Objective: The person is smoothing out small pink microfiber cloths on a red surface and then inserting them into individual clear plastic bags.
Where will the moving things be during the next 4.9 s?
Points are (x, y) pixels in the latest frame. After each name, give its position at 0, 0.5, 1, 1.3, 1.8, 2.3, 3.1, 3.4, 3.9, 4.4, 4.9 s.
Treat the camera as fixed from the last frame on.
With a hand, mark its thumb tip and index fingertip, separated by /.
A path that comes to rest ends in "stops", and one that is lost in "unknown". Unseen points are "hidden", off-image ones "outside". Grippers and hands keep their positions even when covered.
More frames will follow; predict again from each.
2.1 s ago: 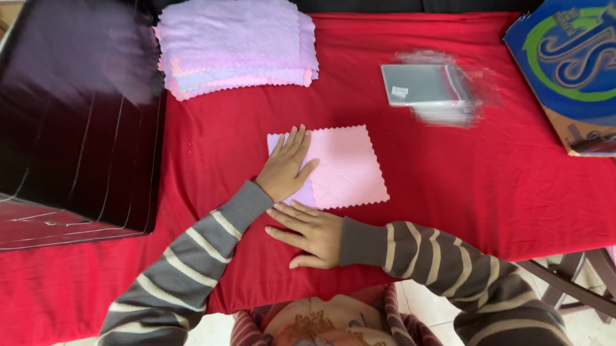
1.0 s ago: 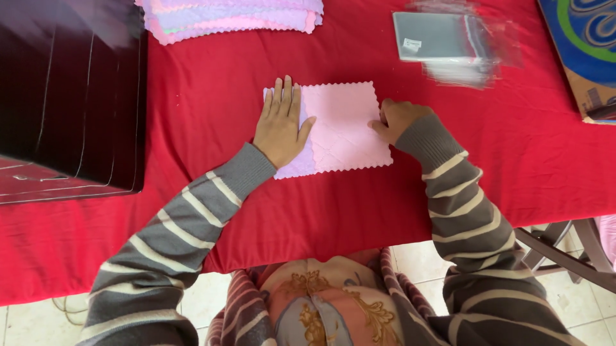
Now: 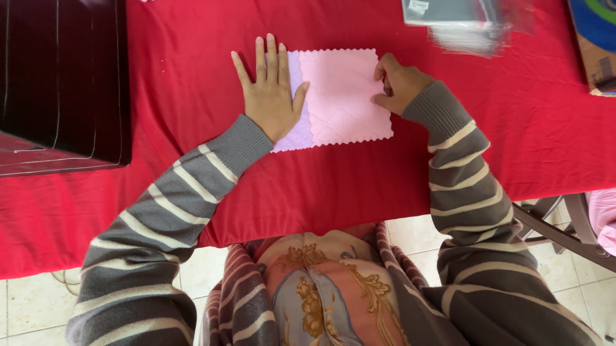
pink and lilac microfiber cloth: (327, 98) (328, 98) (327, 98) (315, 99) (302, 96) (298, 94) (294, 96) stops
left hand: (309, 81)/(283, 43) (311, 84)/(284, 47) (309, 79)/(285, 49) (280, 46)/(295, 44) (297, 64)/(290, 50) (273, 55)/(271, 36) (260, 64)/(259, 45) (266, 61)/(262, 42) (268, 51)/(268, 52) (261, 53)/(261, 42) (276, 59)/(279, 40)
right hand: (374, 100)/(380, 83) (374, 96)/(385, 83) (370, 100)/(378, 76) (348, 83)/(349, 53) (318, 155)/(316, 134) (297, 131)/(302, 131) (286, 141)/(286, 141) (301, 128)/(305, 123) (301, 145)/(306, 137) (306, 133)/(309, 140) (305, 101)/(295, 72)

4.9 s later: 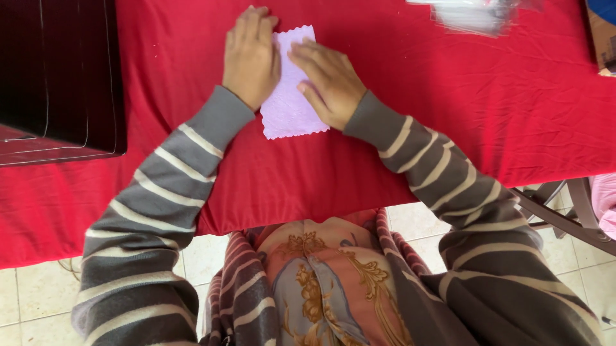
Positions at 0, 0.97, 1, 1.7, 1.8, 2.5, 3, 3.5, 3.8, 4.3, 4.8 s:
left hand: (271, 41)/(274, 20) (300, 61)/(288, 22) (299, 62)/(288, 23) (299, 66)/(287, 28) (299, 66)/(287, 29) (295, 59)/(282, 25) (296, 61)/(280, 26) (295, 69)/(287, 33) (286, 72)/(284, 35) (300, 94)/(289, 55) (294, 98)/(276, 40)
right hand: (302, 84)/(291, 54) (300, 108)/(302, 56) (299, 109)/(302, 57) (298, 122)/(300, 70) (299, 122)/(302, 70) (295, 146)/(296, 90) (295, 151)/(294, 93) (292, 173)/(278, 123) (307, 123)/(307, 113) (312, 87)/(308, 78) (306, 94)/(296, 48)

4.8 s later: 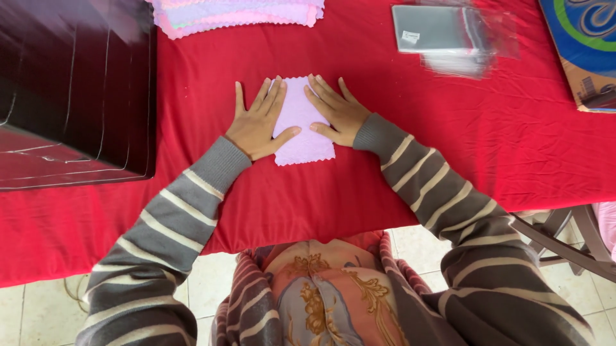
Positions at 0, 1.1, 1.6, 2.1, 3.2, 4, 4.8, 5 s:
left hand: (300, 131)/(286, 84) (304, 175)/(299, 103) (302, 166)/(309, 142) (298, 138)/(293, 129) (285, 112)/(284, 121) (276, 110)/(278, 109) (277, 110)/(275, 107) (275, 107)/(272, 106)
right hand: (311, 128)/(303, 90) (316, 165)/(300, 109) (329, 145)/(323, 124) (322, 149)/(310, 125) (328, 114)/(324, 115) (324, 108)/(325, 108) (324, 106)/(323, 105) (323, 104)/(323, 103)

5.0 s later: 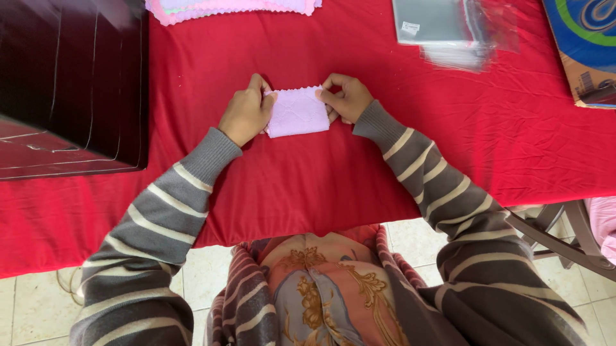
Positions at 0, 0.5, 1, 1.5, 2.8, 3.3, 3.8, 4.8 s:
pink and lilac microfiber cloth: (297, 112) (297, 112) (288, 116) (298, 122) (298, 113) (301, 112) (295, 119) (302, 96)
left hand: (271, 96)/(267, 96) (274, 97)/(267, 94) (274, 97)/(266, 94) (309, 112)/(301, 86) (314, 126)/(292, 82) (298, 112)/(285, 83) (281, 116)/(270, 104) (297, 92)/(305, 76)
right hand: (321, 94)/(320, 93) (321, 96)/(323, 89) (289, 138)/(286, 97) (289, 139)/(286, 102) (300, 136)/(301, 91) (303, 131)/(313, 87) (323, 104)/(323, 76) (304, 127)/(301, 104)

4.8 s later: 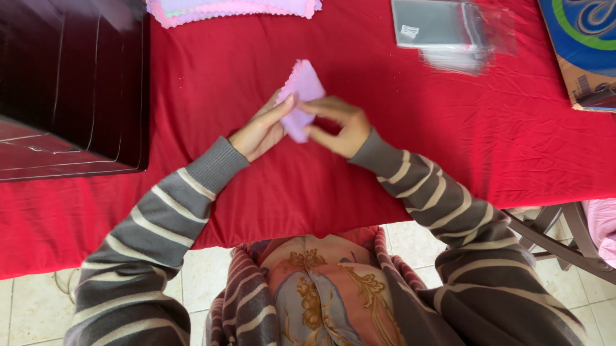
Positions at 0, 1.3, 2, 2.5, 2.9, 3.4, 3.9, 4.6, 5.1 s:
pink and lilac microfiber cloth: (301, 99) (300, 113) (299, 112) (300, 110) (296, 110) stops
clear plastic bag: hidden hidden hidden hidden hidden (451, 54) (455, 53) (338, 75) (289, 97)
left hand: (297, 95)/(305, 78) (311, 129)/(300, 90) (309, 127)/(290, 88) (294, 112)/(282, 82) (310, 140)/(321, 105) (311, 149)/(324, 113) (313, 151)/(325, 113) (301, 121)/(319, 104) (273, 85)/(286, 77)
right hand: (304, 129)/(301, 106) (305, 129)/(305, 92) (305, 134)/(310, 92) (346, 89)/(337, 79) (443, 59)/(445, 56) (447, 50)/(447, 51) (447, 41)/(444, 43) (344, 68)/(345, 74) (282, 169)/(278, 146)

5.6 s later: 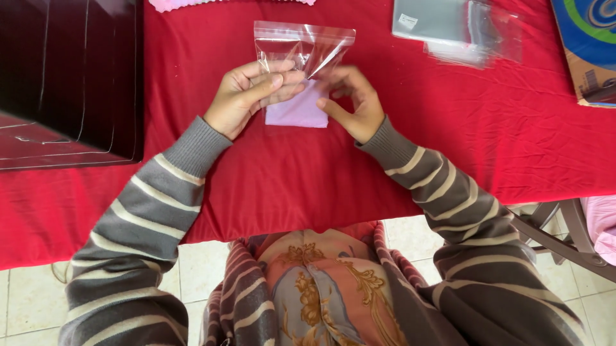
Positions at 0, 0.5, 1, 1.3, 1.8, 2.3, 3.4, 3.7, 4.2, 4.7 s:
pink and lilac microfiber cloth: (297, 106) (297, 106) (297, 106) (297, 106) (297, 106) (297, 102) (324, 18) (283, 33) (286, 48) (296, 55)
clear plastic bag: (300, 73) (288, 113) (305, 77) (284, 68) (274, 67) (232, 60) (288, 107) (291, 119) (293, 124) (296, 129)
left hand: (280, 80)/(293, 63) (294, 105)/(315, 66) (290, 89)/(290, 61) (280, 75)/(276, 51) (250, 50)/(283, 45) (220, 44)/(244, 38) (281, 103)/(307, 95) (284, 109)/(312, 104) (283, 111)/(313, 109) (278, 101)/(318, 108)
right hand: (319, 100)/(325, 79) (319, 124)/(313, 120) (332, 93)/(303, 97) (330, 95)/(320, 91) (325, 63)/(310, 69) (301, 99)/(312, 78) outside/(374, 9) (303, 36)/(312, 18) (302, 50)/(311, 37) (312, 58)/(317, 30)

